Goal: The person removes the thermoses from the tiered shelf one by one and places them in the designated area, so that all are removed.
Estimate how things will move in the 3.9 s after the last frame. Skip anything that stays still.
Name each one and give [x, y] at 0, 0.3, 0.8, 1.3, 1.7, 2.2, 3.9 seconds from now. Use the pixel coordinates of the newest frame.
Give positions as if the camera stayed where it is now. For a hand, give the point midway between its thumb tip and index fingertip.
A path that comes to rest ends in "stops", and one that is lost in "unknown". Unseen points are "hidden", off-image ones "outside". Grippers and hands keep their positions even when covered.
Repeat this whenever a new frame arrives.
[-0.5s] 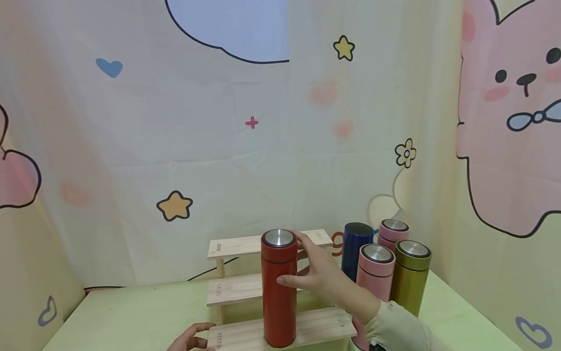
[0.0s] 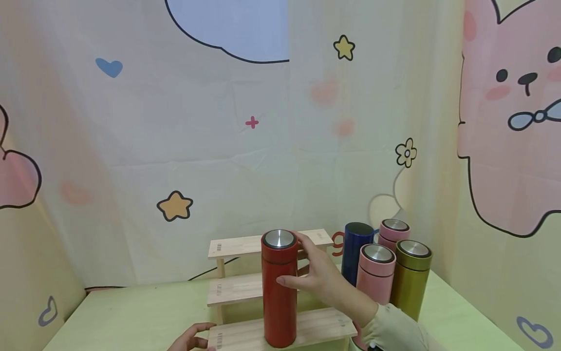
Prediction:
red thermos with silver lid: [280, 289] [282, 288] [302, 285] [330, 289] [358, 295] [392, 306] [411, 320]
right hand: [283, 249] [287, 248] [306, 246] [332, 247] [360, 254] [394, 265] [412, 282]

